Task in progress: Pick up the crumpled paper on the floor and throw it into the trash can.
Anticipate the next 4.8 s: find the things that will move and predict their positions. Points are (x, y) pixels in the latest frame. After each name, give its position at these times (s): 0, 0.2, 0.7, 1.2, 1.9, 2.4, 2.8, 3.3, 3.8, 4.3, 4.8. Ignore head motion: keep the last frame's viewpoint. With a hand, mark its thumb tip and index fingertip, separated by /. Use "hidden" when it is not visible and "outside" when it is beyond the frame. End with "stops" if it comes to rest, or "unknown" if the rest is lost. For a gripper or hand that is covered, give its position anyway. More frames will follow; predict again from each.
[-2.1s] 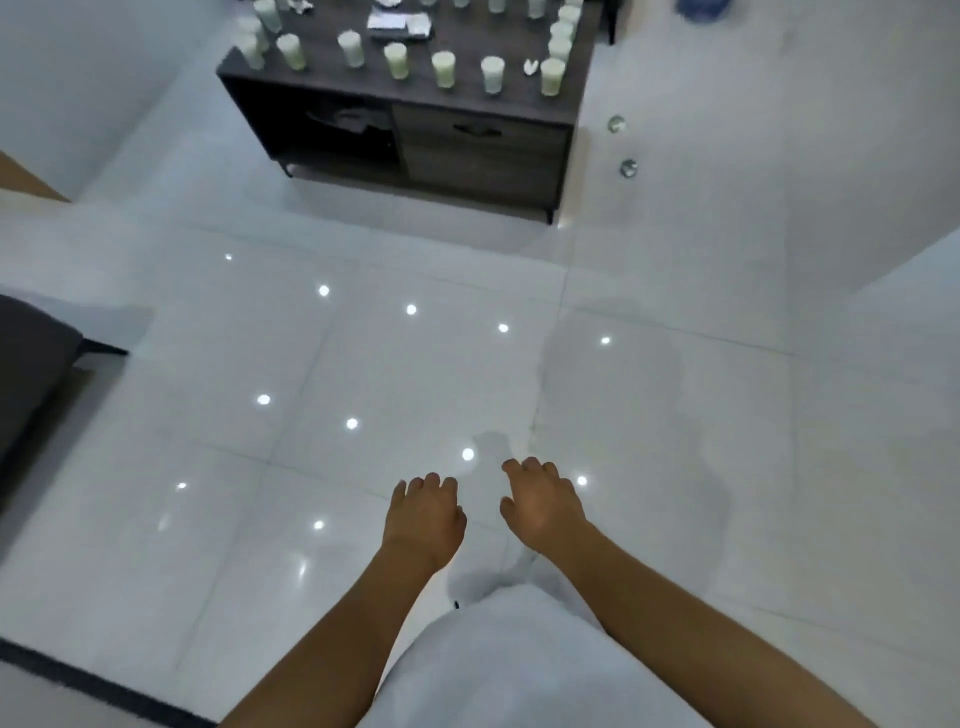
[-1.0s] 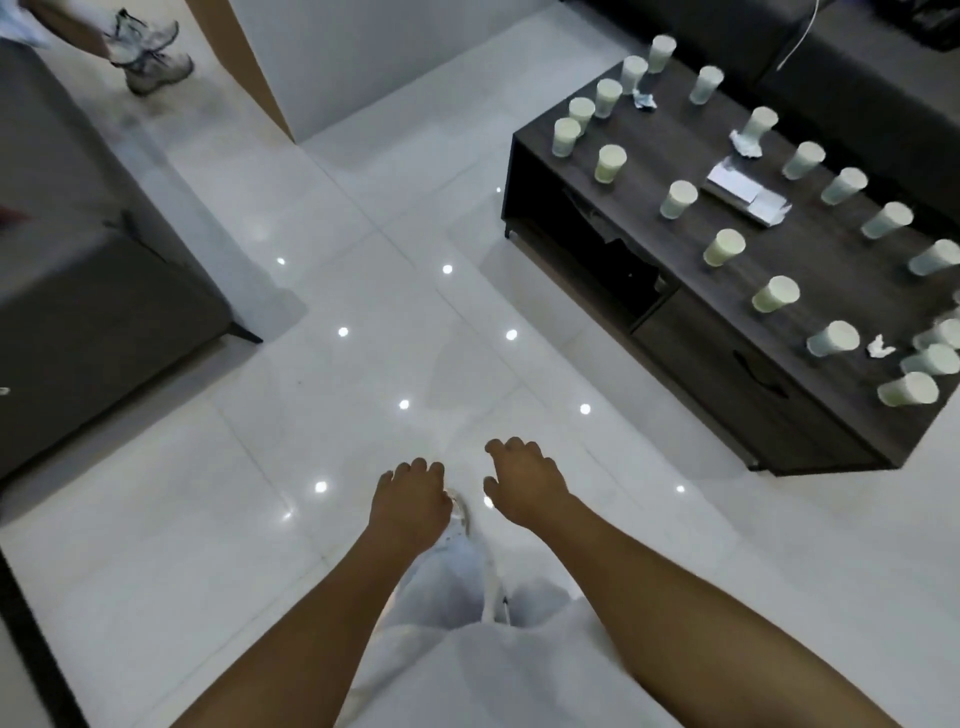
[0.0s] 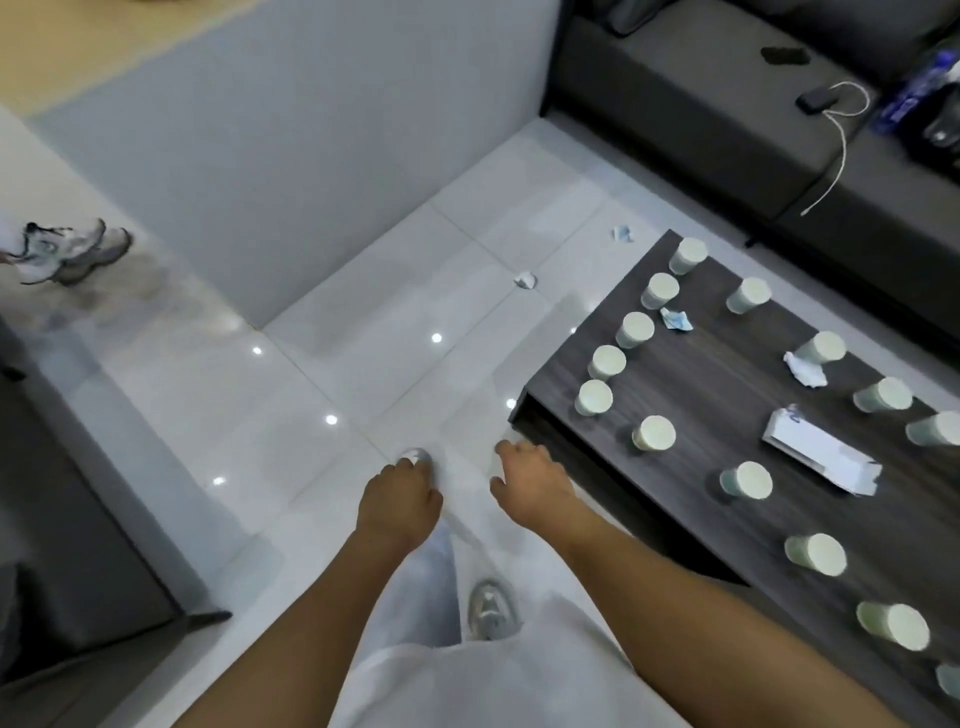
crumpled white paper cup: (525, 281) (525, 281) (525, 281) (525, 281) (525, 281) (521, 263) (544, 178) (585, 126) (634, 138) (629, 187) (636, 186)
left hand: (433, 480)/(425, 462) (410, 363)/(405, 355) (449, 191)/(447, 190) (524, 116)/(521, 121) (516, 216)/(517, 218) (517, 235)/(519, 236) (548, 179)/(551, 177) (584, 122)/(590, 122) (632, 133)/(639, 135) (627, 184)/(636, 185) (635, 183)/(643, 186)
right hand: (498, 472)/(501, 448) (483, 364)/(489, 350) (508, 216)/(517, 214) (574, 148)/(581, 151) (529, 262)/(540, 257) (516, 262)/(532, 257) (532, 184)/(558, 171) (579, 129)/(606, 125) (644, 168)/(662, 170) (619, 227)/(639, 224) (628, 215)/(639, 216)

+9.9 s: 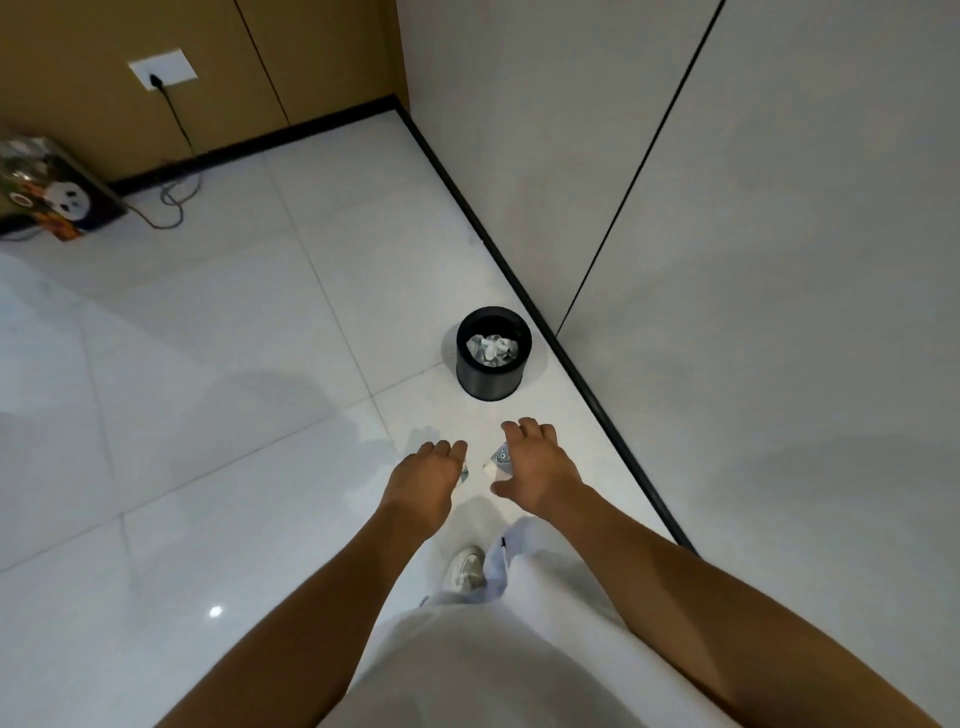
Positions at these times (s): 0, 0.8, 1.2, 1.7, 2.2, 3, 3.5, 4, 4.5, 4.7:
crumpled white paper cup: (462, 474) (471, 279) (477, 308) hidden hidden hidden hidden hidden hidden hidden
crumpled blue and white paper cup: (499, 461) (500, 269) (491, 306) (491, 298) hidden hidden hidden hidden hidden hidden
left hand: (436, 484)/(459, 443) (463, 284)/(463, 266) (471, 309)/(469, 298) (493, 308)/(486, 303) (443, 288)/(431, 290) (296, 632)/(296, 647) outside outside outside outside
right hand: (491, 480)/(503, 423) (499, 285)/(500, 259) (488, 321)/(492, 294) (508, 322)/(508, 303) (459, 282)/(445, 266) (300, 579)/(275, 579) outside outside outside outside

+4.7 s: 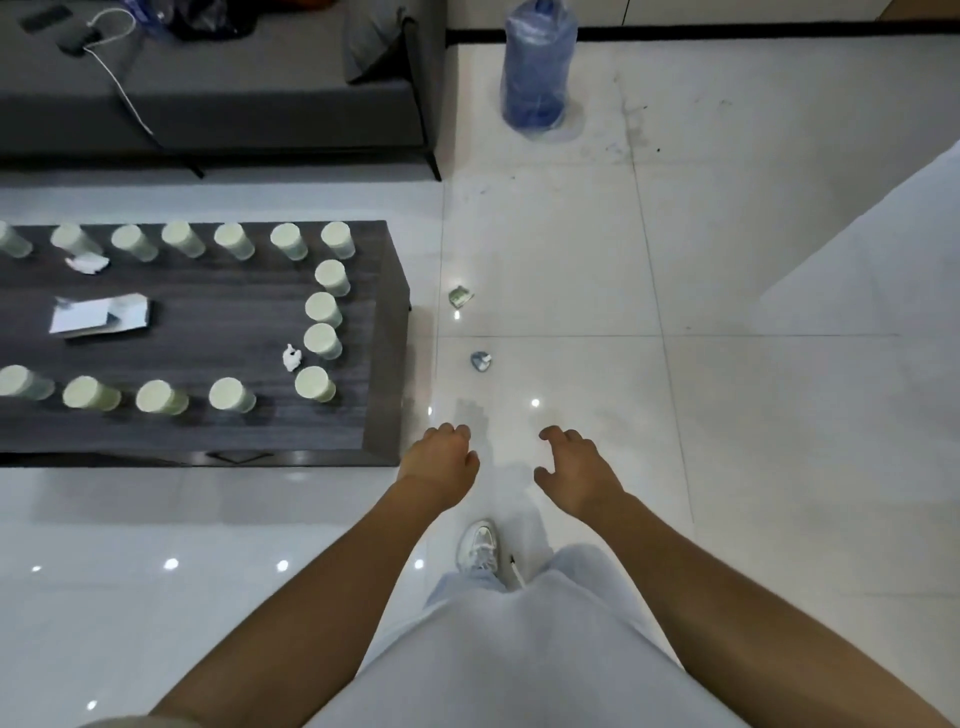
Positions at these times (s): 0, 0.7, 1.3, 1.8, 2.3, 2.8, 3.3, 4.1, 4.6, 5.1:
crumpled blue and white paper cup: (480, 360) (480, 360) (480, 360) (480, 360) (476, 364) (468, 306) (444, 274) (439, 291) (435, 303) (439, 201)
crumpled green and white paper cup: (461, 297) (461, 297) (461, 297) (461, 297) (461, 297) (461, 297) (461, 297) (461, 297) (456, 298) (467, 205)
left hand: (471, 444)/(462, 435) (490, 302)/(481, 307) (448, 295)/(443, 298) (466, 343)/(462, 343) (464, 354)/(459, 352) (476, 301)/(465, 300) (452, 267)/(440, 270) (447, 287)/(434, 287) (442, 301)/(432, 299) (447, 198)/(436, 197)
right hand: (541, 464)/(543, 430) (559, 285)/(550, 270) (496, 288)/(493, 278) (488, 347)/(484, 334) (481, 367)/(478, 356) (473, 318)/(469, 299) (471, 275)/(465, 262) (459, 286)/(454, 272) (462, 303)/(455, 292) (464, 214)/(464, 196)

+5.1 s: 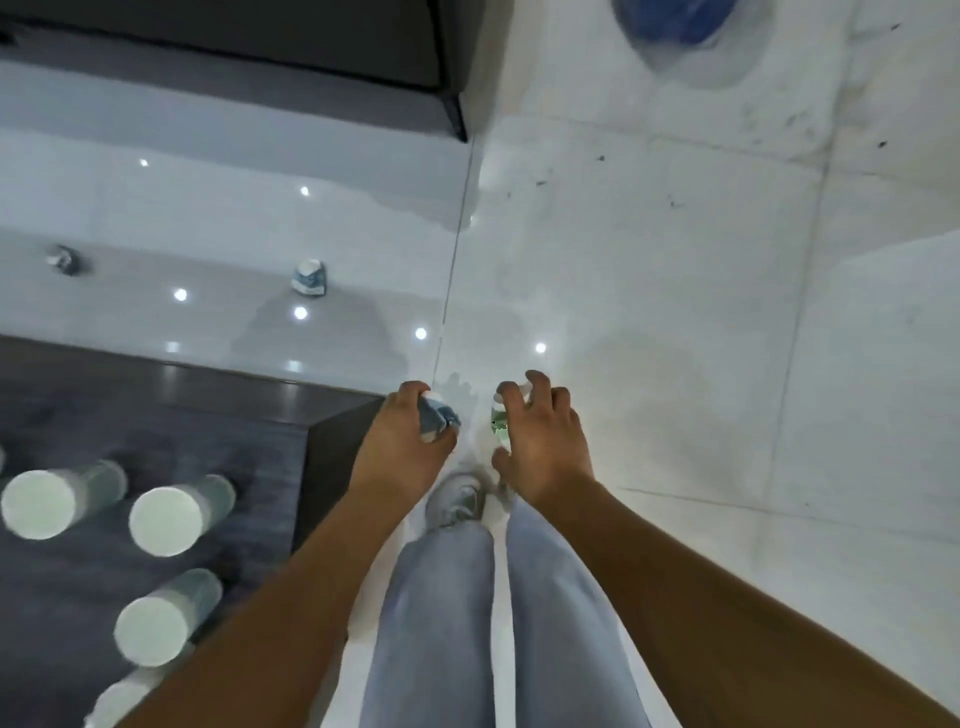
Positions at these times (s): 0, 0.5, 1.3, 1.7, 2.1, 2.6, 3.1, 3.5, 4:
crumpled blue and white paper cup: (437, 416) outside outside outside outside outside outside outside outside
crumpled green and white paper cup: (502, 416) outside outside outside outside outside outside outside outside
left hand: (456, 421)/(431, 390) outside/(672, 674) outside outside outside outside outside outside outside
right hand: (492, 445)/(499, 385) outside outside outside outside outside outside outside outside

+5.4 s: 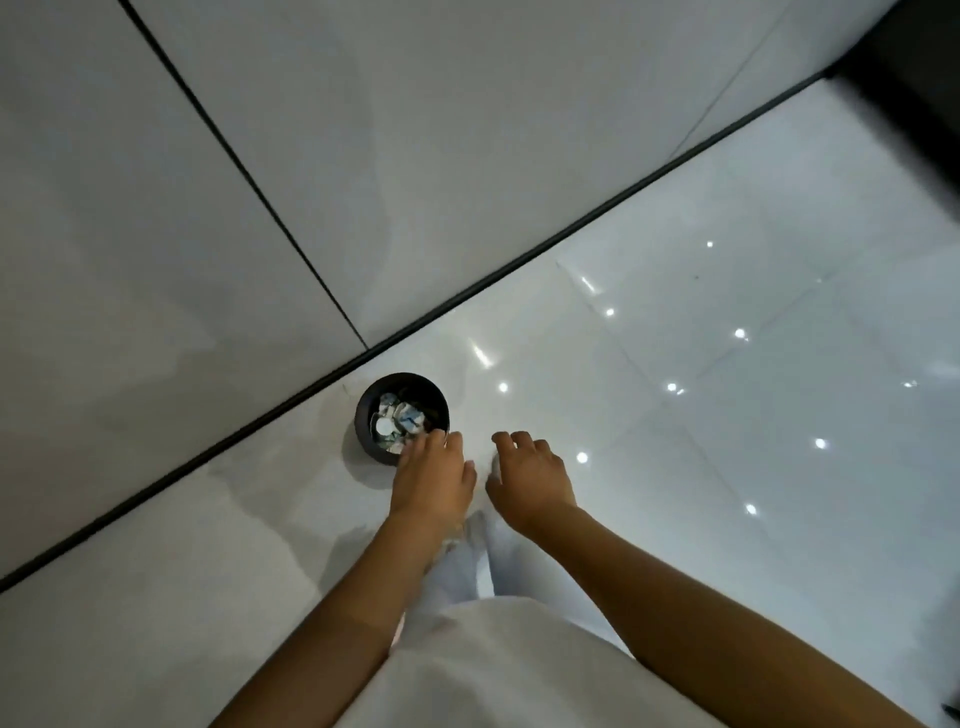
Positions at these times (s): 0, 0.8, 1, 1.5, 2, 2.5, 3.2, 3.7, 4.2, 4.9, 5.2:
left hand: (471, 451)/(459, 428) outside outside outside outside outside outside outside outside outside outside
right hand: (496, 468)/(498, 434) outside outside outside outside outside outside outside outside outside outside

